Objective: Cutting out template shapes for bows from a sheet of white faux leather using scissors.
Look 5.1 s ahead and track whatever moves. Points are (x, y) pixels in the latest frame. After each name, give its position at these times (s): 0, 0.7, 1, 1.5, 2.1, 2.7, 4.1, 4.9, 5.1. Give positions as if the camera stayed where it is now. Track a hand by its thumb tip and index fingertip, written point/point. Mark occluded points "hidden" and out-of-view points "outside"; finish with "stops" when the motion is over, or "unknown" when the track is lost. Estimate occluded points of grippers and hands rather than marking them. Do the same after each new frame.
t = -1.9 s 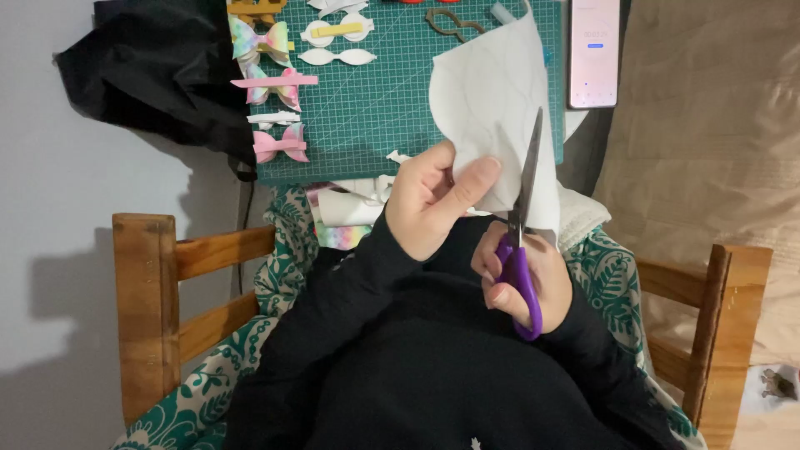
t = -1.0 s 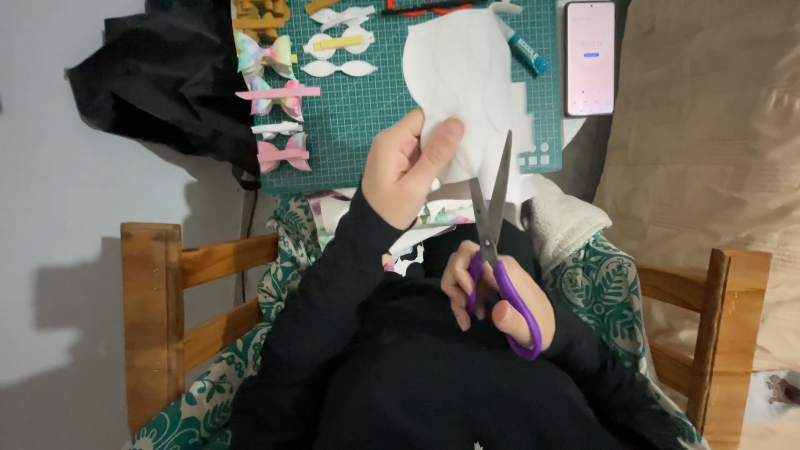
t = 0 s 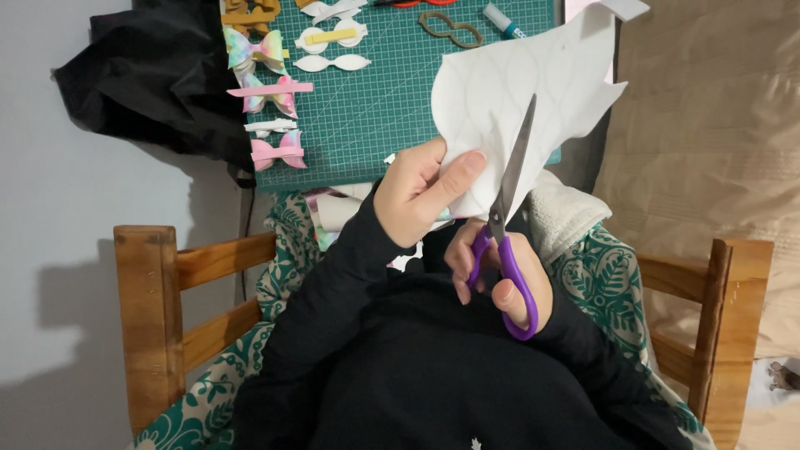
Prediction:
white faux leather sheet: (520, 106) (518, 113) (512, 116) (526, 120) (538, 126) (539, 132) (544, 151) (551, 157) (551, 157)
left hand: (471, 158)/(445, 194) (471, 164)/(443, 202) (474, 167)/(444, 200) (483, 171)/(441, 196) (474, 171)/(441, 200) (480, 178)/(439, 204) (483, 191)/(438, 215) stops
right hand: (507, 292)/(462, 269) (489, 299)/(483, 285) (505, 306)/(483, 286) (513, 303)/(471, 285) (508, 303)/(472, 282) (504, 312)/(481, 280) (506, 311)/(487, 275) (496, 307)/(498, 285) (490, 304)/(495, 284)

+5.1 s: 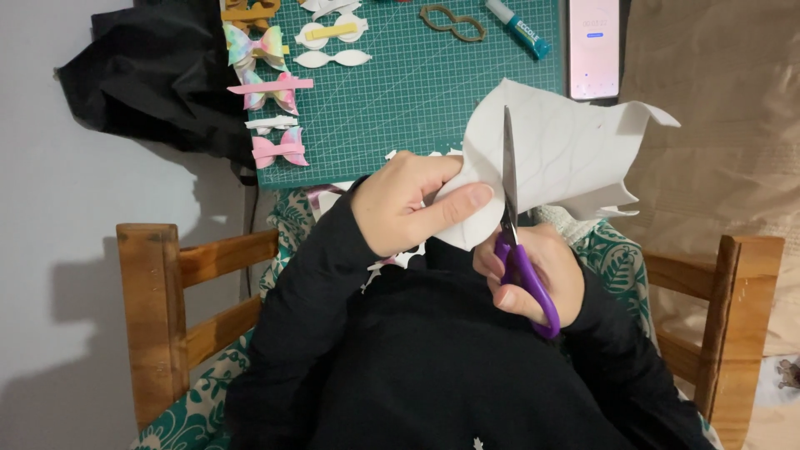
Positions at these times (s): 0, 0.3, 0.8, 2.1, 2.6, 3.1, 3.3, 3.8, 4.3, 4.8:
purple-handled scissors: (511, 231) (511, 233) (524, 216) (520, 214) (520, 205) (517, 204) (515, 203) (516, 211) (511, 212) (512, 223)
white faux leather sheet: (552, 150) (533, 139) (537, 137) (543, 140) (545, 130) (549, 124) (550, 124) (559, 136) (556, 142) (555, 153)
left hand: (482, 188)/(441, 214) (497, 162)/(482, 187) (496, 181)/(489, 199) (493, 159)/(490, 182) (484, 176)/(498, 162) (479, 174)/(497, 155) (477, 173)/(495, 154) (491, 181)/(475, 210) (485, 177)/(471, 207) (493, 180)/(471, 213)
right hand: (489, 301)/(496, 280) (486, 294)/(493, 277) (478, 299)/(469, 270) (497, 312)/(471, 273) (480, 295)/(452, 268) (475, 289)/(465, 272) (475, 290)/(472, 279) (487, 292)/(471, 285) (472, 282)/(483, 290) (491, 289)/(484, 292)

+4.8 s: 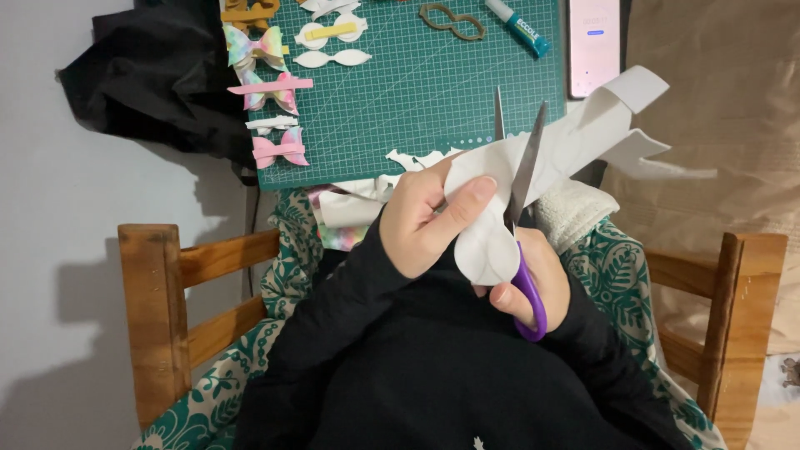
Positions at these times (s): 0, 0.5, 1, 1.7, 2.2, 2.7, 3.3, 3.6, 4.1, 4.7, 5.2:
purple-handled scissors: (512, 222) (511, 228) (510, 228) (512, 229) (510, 229) (515, 228) (513, 227) (514, 227) (516, 217) (478, 165) (471, 103)
white faux leather sheet: (555, 153) (543, 165) (543, 178) (542, 176) (545, 192) (547, 198) (549, 204) (549, 205) (556, 193) (504, 141) (453, 131)
left hand: (493, 180)/(471, 213) (486, 185)/(470, 215) (490, 193)/(467, 223) (482, 182)/(465, 212) (483, 185)/(475, 213) (479, 184)/(468, 216) (478, 191)/(452, 226) (484, 190)/(451, 226) (499, 184)/(469, 225) (466, 135)/(464, 169) (432, 92)/(423, 87)
right hand: (492, 290)/(485, 292) (486, 283)/(496, 284) (490, 285)/(492, 275) (485, 292)/(497, 278) (487, 296)/(493, 272) (490, 301)/(504, 276) (491, 298)/(499, 273) (486, 292)/(500, 268) (489, 271)/(497, 268) (452, 183)/(460, 217) (454, 111)/(459, 141)

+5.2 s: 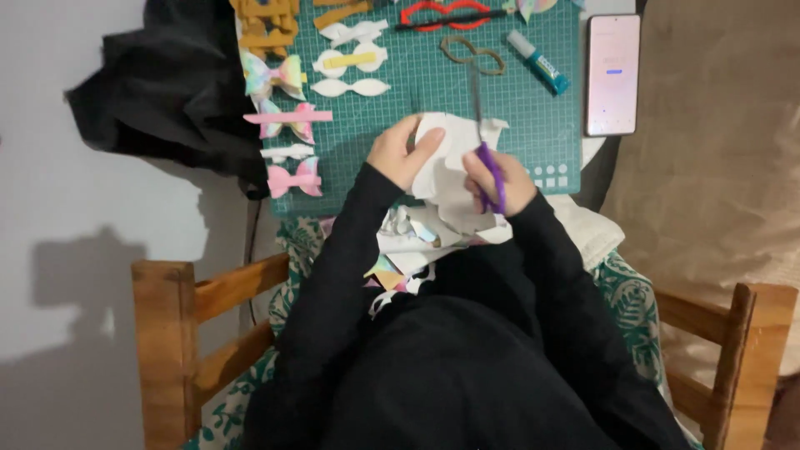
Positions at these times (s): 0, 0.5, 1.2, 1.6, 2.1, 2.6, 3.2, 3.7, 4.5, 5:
purple-handled scissors: (482, 145) (522, 142) (555, 161) (489, 261) (487, 250) (489, 256) (494, 265) stops
white faux leather sheet: (468, 181) (438, 202) stops
white faux leather bow cutout: (438, 153) (430, 173) (458, 124) (463, 143) (476, 146) (485, 155) (491, 161) (482, 171) stops
left hand: (444, 133)/(434, 125) (429, 151)/(437, 126) (457, 175)/(452, 167) (454, 183)/(453, 183) (462, 219)/(461, 218) (466, 228)/(464, 225) (480, 235)/(475, 230) (487, 246)/(483, 246) (485, 249)/(477, 246) (476, 240)/(473, 243)
right hand: (466, 153)/(469, 180) (478, 189)/(484, 182) (491, 185)/(486, 179) (464, 326)/(461, 288) (448, 322)/(457, 278) (450, 321)/(465, 285) (455, 332)/(463, 295) (467, 330)/(462, 297) (459, 328)/(470, 298) (466, 326)/(477, 302)

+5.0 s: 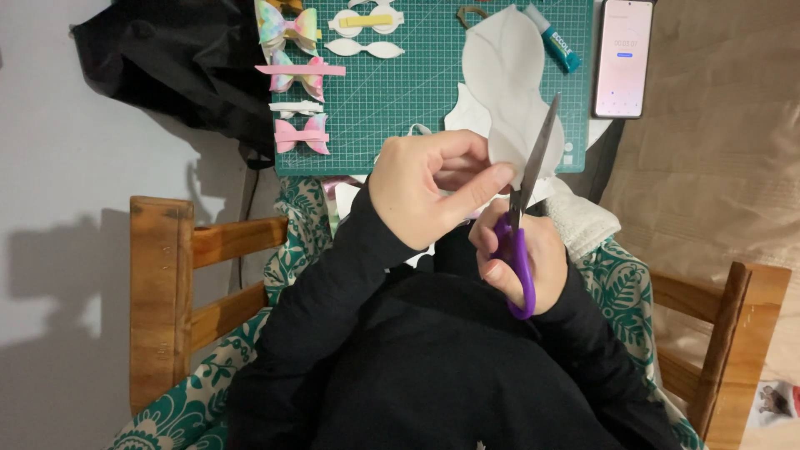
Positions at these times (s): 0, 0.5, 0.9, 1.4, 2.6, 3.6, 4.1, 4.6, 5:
white faux leather bow cutout: (512, 98) (507, 101) (514, 105) (520, 110) (540, 124) (549, 136) (546, 147) (546, 155) (547, 158)
left hand: (501, 168)/(497, 174) (502, 166)/(498, 167) (506, 173)/(503, 174) (506, 161)/(504, 166) (510, 164)/(513, 167) (506, 166)/(511, 167) (506, 175)/(513, 175) (507, 179)/(512, 181) (509, 176)/(513, 171)
right hand: (480, 264)/(489, 249) (473, 268)/(483, 249) (483, 271)/(493, 248) (482, 266)/(497, 254) (486, 264)/(495, 248) (483, 279)/(501, 257) (489, 279)/(506, 257) (492, 283)/(518, 266) (493, 280)/(517, 267)

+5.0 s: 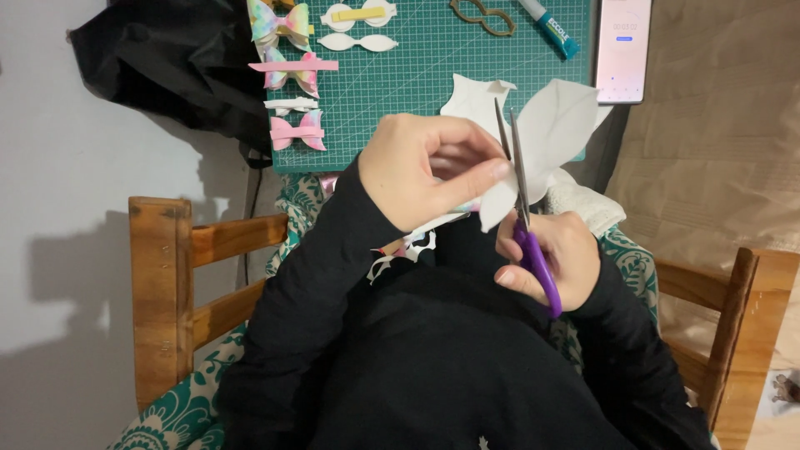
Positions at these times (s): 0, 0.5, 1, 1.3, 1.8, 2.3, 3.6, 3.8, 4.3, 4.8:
white faux leather bow cutout: (541, 148) (538, 147) (537, 151) (539, 152) (537, 148) (539, 153) (540, 155) (539, 158) (537, 165) (532, 168)
left hand: (503, 167)/(507, 162) (508, 170)/(511, 165) (507, 178)/(510, 175) (508, 175)/(512, 172) (514, 155)/(514, 156) (522, 168)/(517, 172) (522, 171)/(518, 172) (520, 168)/(517, 166) (520, 174)/(512, 172) (514, 172)/(511, 175)
right hand: (492, 274)/(517, 260) (474, 273)/(491, 253) (478, 278)/(491, 252) (476, 267)/(493, 251) (474, 262)/(492, 250) (481, 274)/(476, 243) (491, 268)/(493, 250) (489, 269)/(497, 253) (488, 277)/(492, 247) (489, 272)/(497, 261)

